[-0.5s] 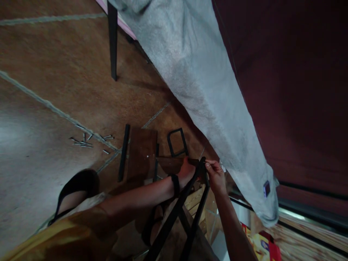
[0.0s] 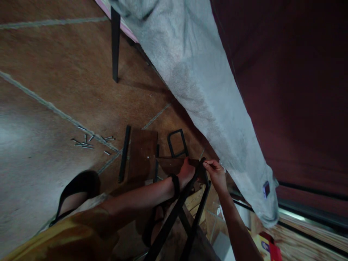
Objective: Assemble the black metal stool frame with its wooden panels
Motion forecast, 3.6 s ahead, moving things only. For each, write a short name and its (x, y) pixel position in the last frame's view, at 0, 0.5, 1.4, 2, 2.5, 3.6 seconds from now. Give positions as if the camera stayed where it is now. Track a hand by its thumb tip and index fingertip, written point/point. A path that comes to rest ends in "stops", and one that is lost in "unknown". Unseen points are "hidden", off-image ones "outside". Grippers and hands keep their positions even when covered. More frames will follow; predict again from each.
black metal stool side frame: (185, 216) (181, 219) (184, 227) (181, 240) (181, 238) (178, 229)
dark brown wooden panel: hidden hidden (175, 166) (176, 170) (175, 169) (194, 181)
silver screw: (204, 162) (202, 159) (200, 162) (199, 168) (198, 169) (195, 169)
right hand: (205, 165)/(204, 164) (202, 161)/(203, 167) (203, 165)/(201, 163) (201, 171)/(199, 169) (200, 171)/(199, 169) (209, 183)/(206, 182)

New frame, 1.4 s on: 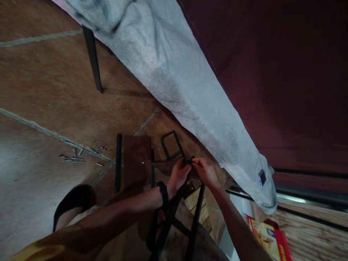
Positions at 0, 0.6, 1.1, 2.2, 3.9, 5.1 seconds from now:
black metal stool side frame: (181, 226) (179, 239) (179, 238) (177, 230) (171, 219) (183, 219)
dark brown wooden panel: (167, 168) (169, 172) (168, 171) (188, 180) (184, 176) hidden
silver screw: (191, 161) (191, 167) (191, 168) (189, 168) (187, 162) hidden
left hand: (193, 165)/(193, 163) (190, 171)/(186, 165) (190, 171)/(186, 164) (189, 171)/(184, 164) (122, 152)/(123, 151) (216, 180)/(213, 178)
right hand: (194, 163)/(192, 162) (193, 170)/(191, 168) (192, 170)/(192, 167) (204, 180)/(202, 180) (205, 177)/(202, 178) (208, 176)/(209, 178)

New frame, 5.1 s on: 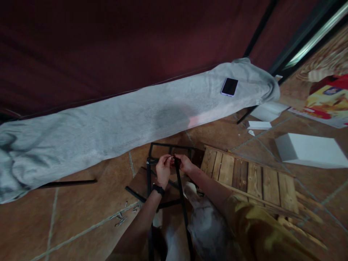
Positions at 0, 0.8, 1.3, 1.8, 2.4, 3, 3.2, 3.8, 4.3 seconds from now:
black metal stool side frame: (170, 203) (170, 203) (170, 203) (172, 203) (169, 199) (168, 191) (173, 189) (170, 192) (168, 192)
dark brown wooden panel: hidden hidden hidden hidden hidden (171, 165) (168, 167) (169, 171) (166, 170)
silver screw: hidden (148, 164) (148, 164) (146, 167) (144, 164) (151, 155) (152, 157) (149, 159) (146, 159)
silver screw: (172, 159) (175, 159) (175, 158) hidden hidden (173, 152) (170, 150) (171, 152) (168, 154)

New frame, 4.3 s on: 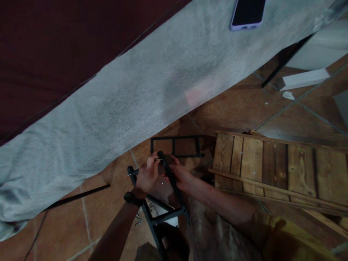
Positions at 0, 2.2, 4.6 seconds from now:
black metal stool side frame: (167, 215) (168, 216) (160, 229)
dark brown wooden panel: (162, 181) hidden (161, 168)
silver screw: (159, 160) hidden (148, 169)
left hand: (159, 161)/(161, 157) (161, 166)/(160, 165) (148, 168)/(147, 168)
right hand: (168, 167)/(171, 156) (166, 166)/(168, 159) (157, 175)/(164, 164)

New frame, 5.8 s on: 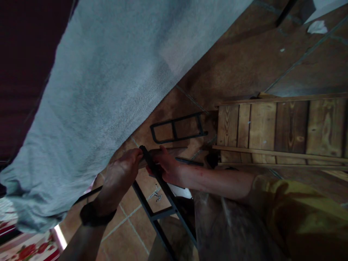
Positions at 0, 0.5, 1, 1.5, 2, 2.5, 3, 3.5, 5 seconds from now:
black metal stool side frame: (164, 213) (163, 215) (166, 209) (172, 209) (171, 208) stops
left hand: (141, 158)/(143, 154) (139, 161)/(144, 159) (145, 158)/(146, 156) (143, 162)/(146, 160) (150, 156)/(147, 157) (148, 158)/(149, 157) (146, 160)/(147, 159) (145, 164)/(146, 162) (145, 163)/(145, 160)

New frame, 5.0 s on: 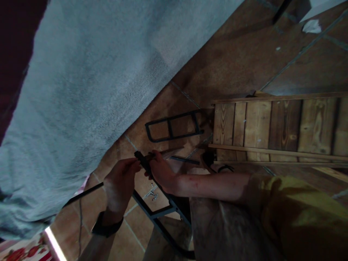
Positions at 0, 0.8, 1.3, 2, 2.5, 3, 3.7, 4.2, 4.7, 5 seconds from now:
black metal stool side frame: (164, 211) (164, 211) (165, 211) (156, 225) (166, 234) (169, 232) (166, 226) (167, 223) (162, 236) (163, 234)
dark brown wooden panel: (152, 157) (151, 157) (139, 166) (138, 178) (143, 182) (144, 185) (141, 185) (141, 183) (138, 197) (139, 196)
silver screw: hidden hidden hidden (114, 178) (125, 181) (128, 183) (124, 181) (126, 179) hidden hidden
left hand: (138, 163)/(138, 160) (141, 163)/(141, 161) (133, 168)/(125, 157) (132, 193)/(124, 181) (131, 204)/(135, 185) (132, 205)/(135, 186) (128, 205)/(131, 187) (130, 203)/(133, 185) (132, 205)/(133, 186) (133, 203)/(133, 186)
right hand: (150, 164)/(151, 151) (152, 162)/(152, 150) (152, 163)/(152, 150) (144, 167)/(149, 160) (157, 173)/(159, 169) (157, 171)/(158, 168) (153, 172)/(158, 165) (153, 171)/(161, 164) (120, 192)/(123, 186) (118, 192)/(129, 181)

